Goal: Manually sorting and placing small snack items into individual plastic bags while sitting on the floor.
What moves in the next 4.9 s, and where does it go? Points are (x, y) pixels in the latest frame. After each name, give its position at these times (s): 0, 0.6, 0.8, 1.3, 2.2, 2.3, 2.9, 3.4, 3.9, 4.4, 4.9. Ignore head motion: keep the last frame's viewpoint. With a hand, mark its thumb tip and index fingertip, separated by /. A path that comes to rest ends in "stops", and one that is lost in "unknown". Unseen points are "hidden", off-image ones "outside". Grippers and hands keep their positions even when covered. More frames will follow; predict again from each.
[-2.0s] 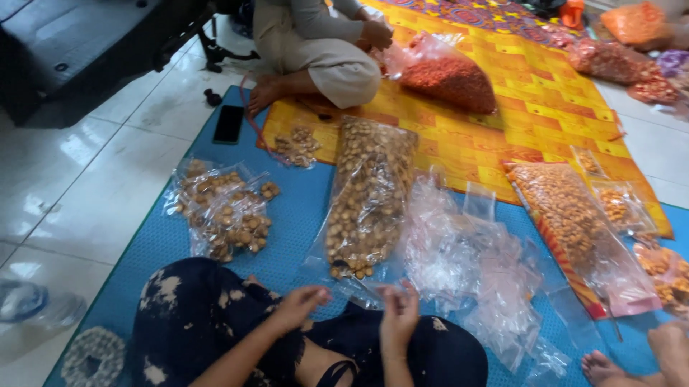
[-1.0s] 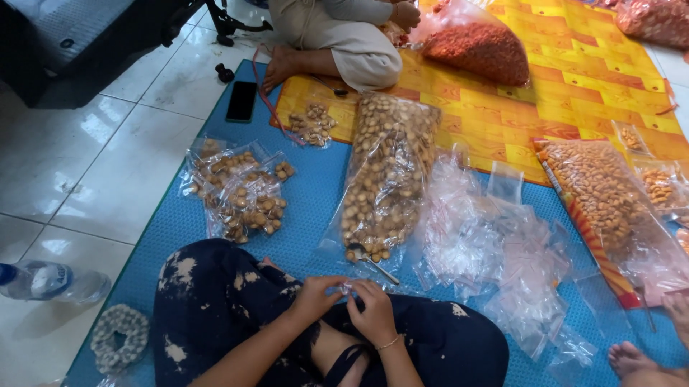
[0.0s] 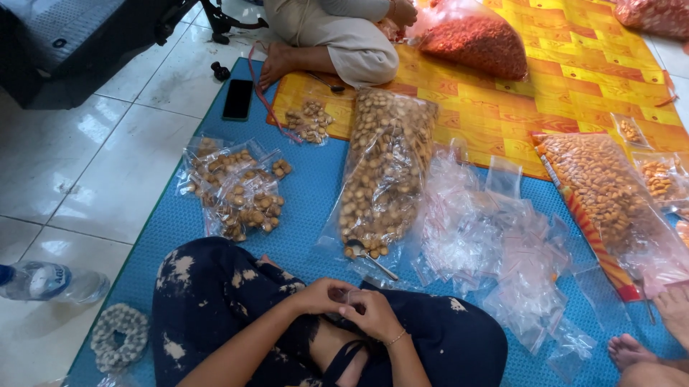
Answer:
small clear plastic zip bag: (344, 298) (344, 284) (344, 284) (343, 281) (341, 280) stops
metal spoon: (368, 258) (368, 258) (368, 258) (378, 252) (387, 256) (387, 256) (391, 255) (388, 255) (387, 259) (373, 269) (357, 269)
left hand: (348, 311)/(359, 292) (357, 301)/(352, 269) (356, 300)/(351, 267) (354, 294)/(348, 264) (354, 289)/(345, 263) (353, 289)/(345, 263) (354, 288)/(344, 263) (354, 289)/(344, 262) (352, 284)/(341, 261) (350, 291)/(343, 265) (350, 285)/(343, 260)
right hand: (342, 311)/(351, 315) (385, 269)/(388, 259) (381, 269)/(386, 263) (392, 260)/(392, 261) (406, 255)/(399, 255) (408, 256)/(401, 255) (415, 256)/(408, 255) (403, 255)/(397, 254) (412, 255)/(402, 256) (397, 257)/(389, 261) (369, 269)/(368, 264)

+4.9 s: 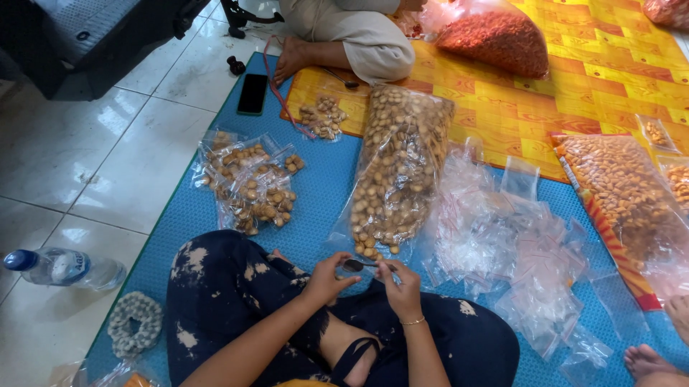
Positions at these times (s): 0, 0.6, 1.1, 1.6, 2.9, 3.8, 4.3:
metal spoon: (367, 266) (404, 257) (394, 254) (384, 253) (367, 267) (394, 254) (391, 253)
right hand: (379, 266)/(378, 261) (426, 253)/(418, 257) (415, 251)/(407, 253) (403, 252)/(396, 252) (387, 261)/(379, 264) (416, 252)/(406, 254) (419, 252)/(407, 252)

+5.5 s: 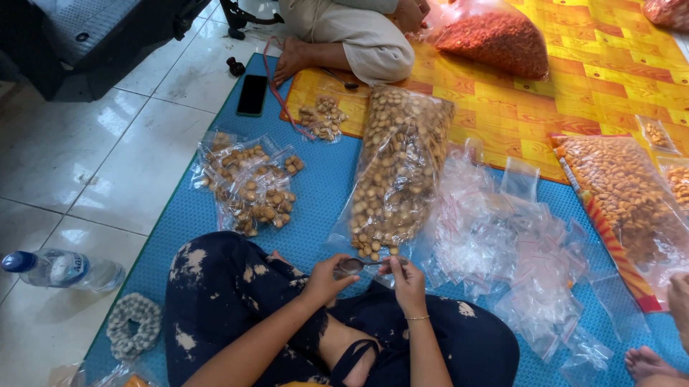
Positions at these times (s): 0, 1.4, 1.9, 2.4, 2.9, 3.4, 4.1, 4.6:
metal spoon: (366, 263) (391, 254) (391, 255) (381, 264) (371, 263) (396, 248) (389, 252) (379, 262)
right hand: (393, 257)/(382, 260) (416, 253)/(405, 253) (420, 251)/(407, 253) (411, 254)/(401, 259) (391, 260)/(381, 264) (415, 250)/(407, 249) (418, 251)/(407, 253) (409, 254)/(398, 257)

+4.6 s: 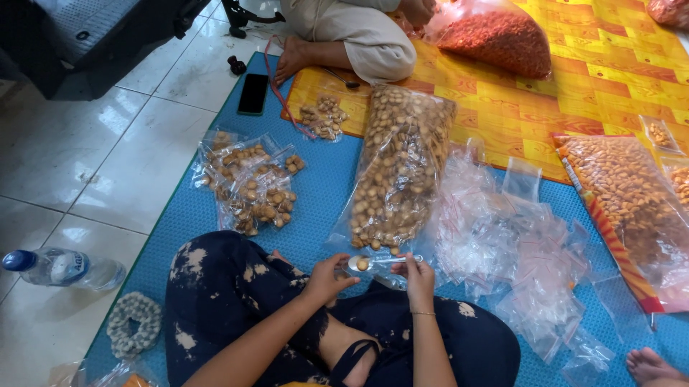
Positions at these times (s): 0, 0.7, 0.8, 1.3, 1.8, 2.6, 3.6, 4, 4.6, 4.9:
small clear plastic zip bag: (346, 272) (342, 267) (342, 266) (342, 268) (346, 273) (362, 274) (356, 275) (357, 276) (257, 193) (251, 193)
metal spoon: (380, 261) (393, 254) (390, 249) (380, 256) (379, 262) (385, 267) stops
left hand: (361, 278)/(350, 256) (358, 270)/(347, 253) (358, 271)/(346, 253) (359, 273)/(346, 268) (354, 271)/(350, 265) (353, 268)/(355, 265) (353, 267)/(354, 269) (353, 265)/(356, 268) (256, 192)/(257, 194) (231, 188)/(232, 195)
right hand: (410, 253)/(399, 256) (414, 255)/(407, 253) (406, 257)/(402, 253) (392, 271)/(393, 261) (385, 273)/(384, 263) (371, 266)/(370, 266) (359, 272)/(360, 272) (360, 270)/(361, 270) (447, 256)/(449, 253) (432, 269)/(446, 262)

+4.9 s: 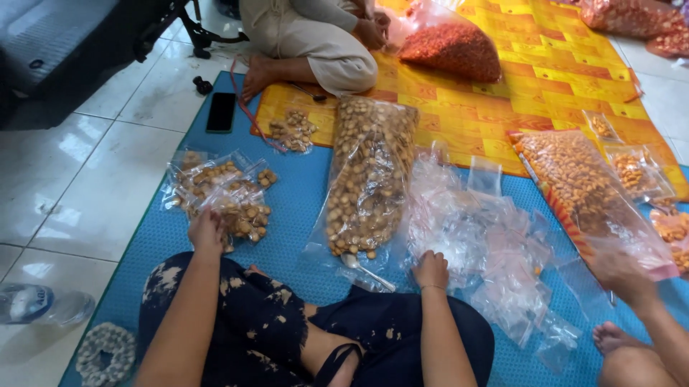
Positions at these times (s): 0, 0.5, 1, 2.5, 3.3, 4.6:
metal spoon: (366, 272) (366, 272) (366, 272) (366, 272) (360, 265) (365, 256)
small clear plastic zip bag: hidden (450, 249) (343, 267) (348, 284) (343, 282) (340, 279)
left hand: (206, 203)/(207, 210) (238, 209)/(213, 201) (329, 276)/(336, 274) (354, 311)/(354, 267) (349, 298)/(347, 264) (347, 290)/(342, 262)
right hand: (412, 268)/(424, 259) (447, 250)/(447, 252) (338, 283)/(340, 281) (350, 280)/(350, 285) (377, 277)/(378, 266) (383, 268)/(380, 260)

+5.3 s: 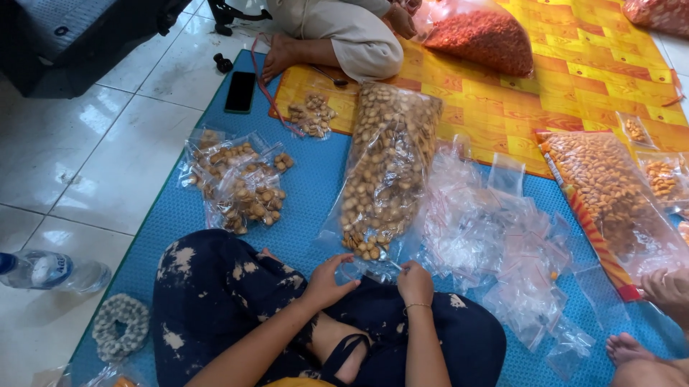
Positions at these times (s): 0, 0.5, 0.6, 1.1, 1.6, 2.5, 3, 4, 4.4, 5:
metal spoon: (388, 259) (388, 262) (387, 263) (388, 264) (384, 264) (365, 266) (397, 258) (384, 254) (381, 260) (364, 263)
right hand: (405, 273)/(402, 271) (405, 273)/(400, 271) (406, 273)/(401, 271) (408, 275)/(402, 272) (403, 273)/(401, 270) (386, 275)/(384, 269) (416, 259)/(412, 261) (409, 256)/(404, 256) (407, 257)/(401, 257) (385, 264)/(382, 260)

